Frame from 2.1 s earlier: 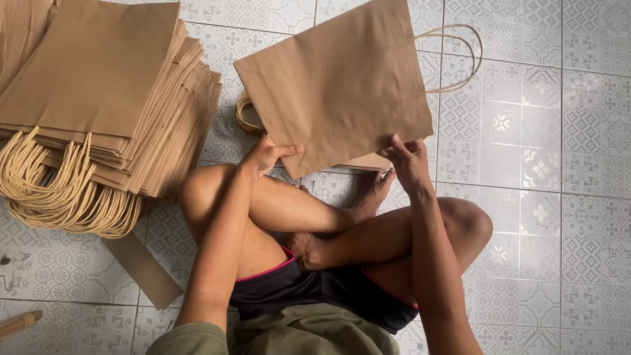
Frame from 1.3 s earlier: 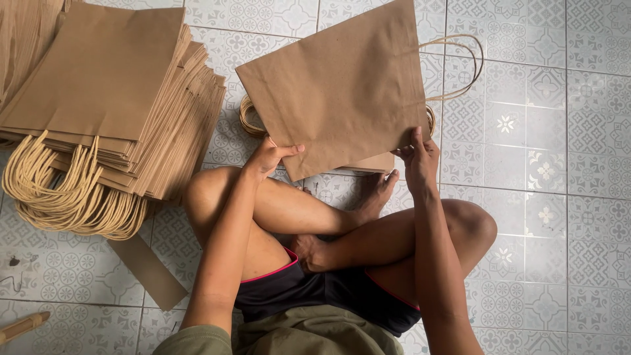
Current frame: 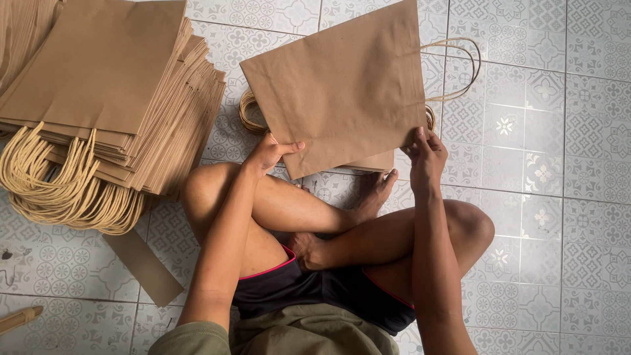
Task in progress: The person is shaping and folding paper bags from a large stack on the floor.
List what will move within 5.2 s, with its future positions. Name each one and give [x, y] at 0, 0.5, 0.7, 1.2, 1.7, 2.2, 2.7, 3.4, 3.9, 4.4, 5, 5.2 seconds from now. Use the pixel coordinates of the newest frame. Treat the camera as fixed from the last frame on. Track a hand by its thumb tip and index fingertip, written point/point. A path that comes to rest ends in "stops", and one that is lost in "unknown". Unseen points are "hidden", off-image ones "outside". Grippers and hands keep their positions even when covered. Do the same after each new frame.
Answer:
brown paper bag with handles: [342, 91] [351, 101] [383, 90] [338, 152] [358, 154] [332, 158] [336, 171] [379, 156] [384, 161] [361, 116] [333, 131] [328, 129]
left hand: [304, 148]/[302, 131] [303, 149]/[299, 135] [303, 146]/[284, 109] [356, 214]/[341, 157] [349, 234]/[353, 198] [352, 222]/[324, 176] [310, 203]/[294, 154] [295, 181]/[302, 138] [282, 188]/[298, 144] [340, 167]/[344, 141] [283, 125]/[272, 113] [282, 125]/[268, 111]
right hand: [421, 130]/[416, 132] [419, 136]/[419, 130] [434, 154]/[437, 147] [350, 219]/[352, 198] [352, 220]/[349, 196] [342, 207]/[339, 192] [368, 202]/[371, 200] [415, 184]/[413, 178] [436, 195]/[429, 200] [414, 159]/[413, 157] [432, 138]/[416, 136] [459, 145]/[438, 138]

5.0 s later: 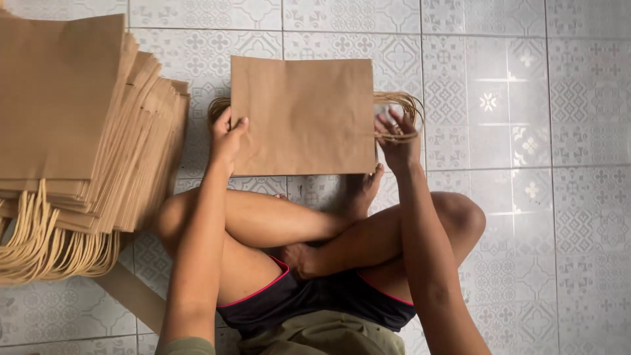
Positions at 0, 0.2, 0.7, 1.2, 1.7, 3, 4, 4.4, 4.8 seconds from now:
brown paper bag with handles: [304, 116] [299, 115] [303, 112] [306, 115] [310, 114] [313, 109] stops
left hand: [249, 117]/[235, 104] [248, 117]/[231, 102] [253, 128]/[237, 101] [253, 126]/[240, 101] [254, 127]/[245, 102] [260, 107]/[248, 89] [279, 172]/[265, 119] [272, 174]/[264, 129] [257, 161]/[266, 131]
right hand: [409, 112]/[392, 111] [437, 116]/[415, 111] [375, 117]/[387, 99] [353, 126]/[368, 109] [356, 120]/[369, 109] [357, 98]/[369, 114] [340, 127]/[355, 100] [350, 168]/[363, 114] [360, 166]/[352, 120]

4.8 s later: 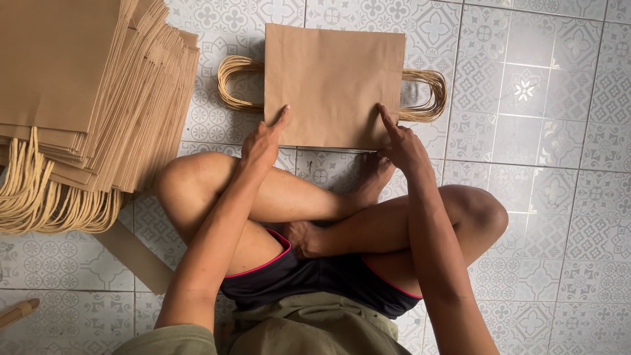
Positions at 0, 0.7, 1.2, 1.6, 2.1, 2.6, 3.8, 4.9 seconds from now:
left hand: [274, 138]/[287, 108] [277, 124]/[264, 89] [285, 78]/[266, 62] [287, 68]/[264, 47] [285, 72]/[271, 54] [309, 65]/[325, 31] [319, 75]/[326, 62] [319, 94]/[320, 76]
right hand: [381, 157]/[380, 106] [402, 115]/[423, 89] [389, 87]/[415, 75] [398, 68]/[422, 55] [393, 48]/[422, 32] [324, 63]/[333, 32] [376, 70]/[391, 48] [395, 108]/[410, 86]

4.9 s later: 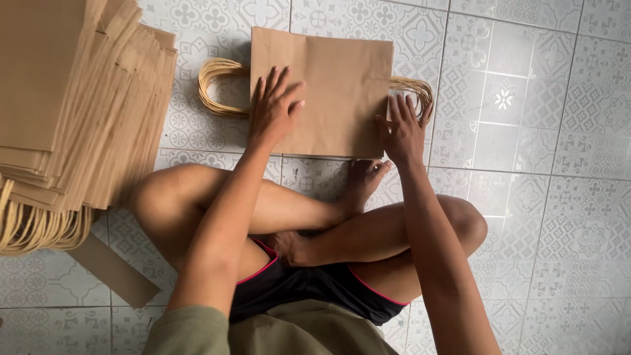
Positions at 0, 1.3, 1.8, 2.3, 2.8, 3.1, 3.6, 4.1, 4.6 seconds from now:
left hand: [301, 102]/[302, 84] [264, 71]/[263, 96] [264, 71]/[264, 94] [267, 71]/[264, 90] [291, 156]/[257, 100] [246, 175]/[263, 164] [184, 192]/[196, 202] [16, 156]/[7, 145] outside
right hand: [377, 118]/[392, 97] [380, 91]/[383, 116] [377, 89]/[384, 115] [373, 92]/[386, 115] [360, 131]/[349, 139] [342, 155]/[328, 165] [255, 131]/[236, 136] [69, 89]/outside [63, 124]/[12, 100]

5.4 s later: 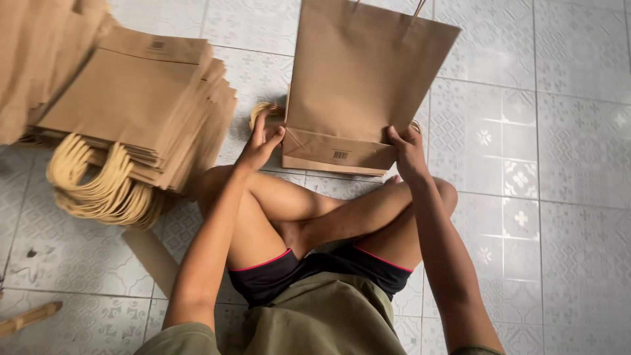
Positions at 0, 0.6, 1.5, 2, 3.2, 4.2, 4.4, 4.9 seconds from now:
brown paper bag with handles: [360, 84] [338, 105] [341, 102] [341, 102] [338, 101] [331, 107] stops
left hand: [283, 126]/[275, 104] [305, 140]/[293, 133] [307, 139]/[305, 127] [303, 137]/[305, 125] [294, 129]/[296, 135] [310, 133]/[304, 132] [321, 142]/[315, 136] [330, 155]/[329, 149]
right hand: [391, 129]/[390, 128] [383, 143]/[402, 124] [385, 137]/[391, 125] [383, 139]/[389, 125] [391, 135]/[379, 142] [379, 140]/[378, 151] [386, 138]/[390, 138] [340, 164]/[343, 139]

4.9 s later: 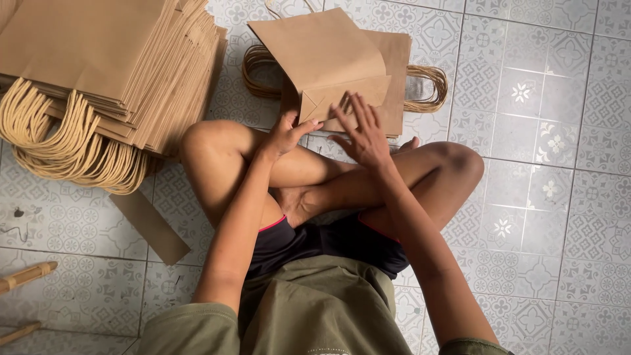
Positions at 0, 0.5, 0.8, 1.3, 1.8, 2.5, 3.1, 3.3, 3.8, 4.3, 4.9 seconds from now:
brown paper bag with handles: [330, 64] [322, 63] [319, 60] [318, 60] [319, 58] [317, 55] [323, 87] [342, 81] [345, 69] [350, 72] [352, 66]
left hand: [318, 123]/[318, 116] [317, 126]/[313, 136] [313, 126]/[309, 136] [315, 125]/[312, 134] [315, 123]/[308, 135] [303, 104]/[305, 108] [259, 91]/[267, 94] [287, 93]/[292, 93] [314, 108]/[311, 97] [306, 106]/[309, 97] [313, 111]/[294, 94]
right hand: [329, 134]/[332, 105] [318, 136]/[315, 116] [322, 130]/[328, 104] [322, 127]/[328, 104] [321, 130]/[322, 109] [335, 115]/[357, 84] [405, 102]/[368, 108] [375, 114]/[380, 107] [327, 121]/[320, 136] [306, 127]/[314, 128] [346, 107]/[335, 121]

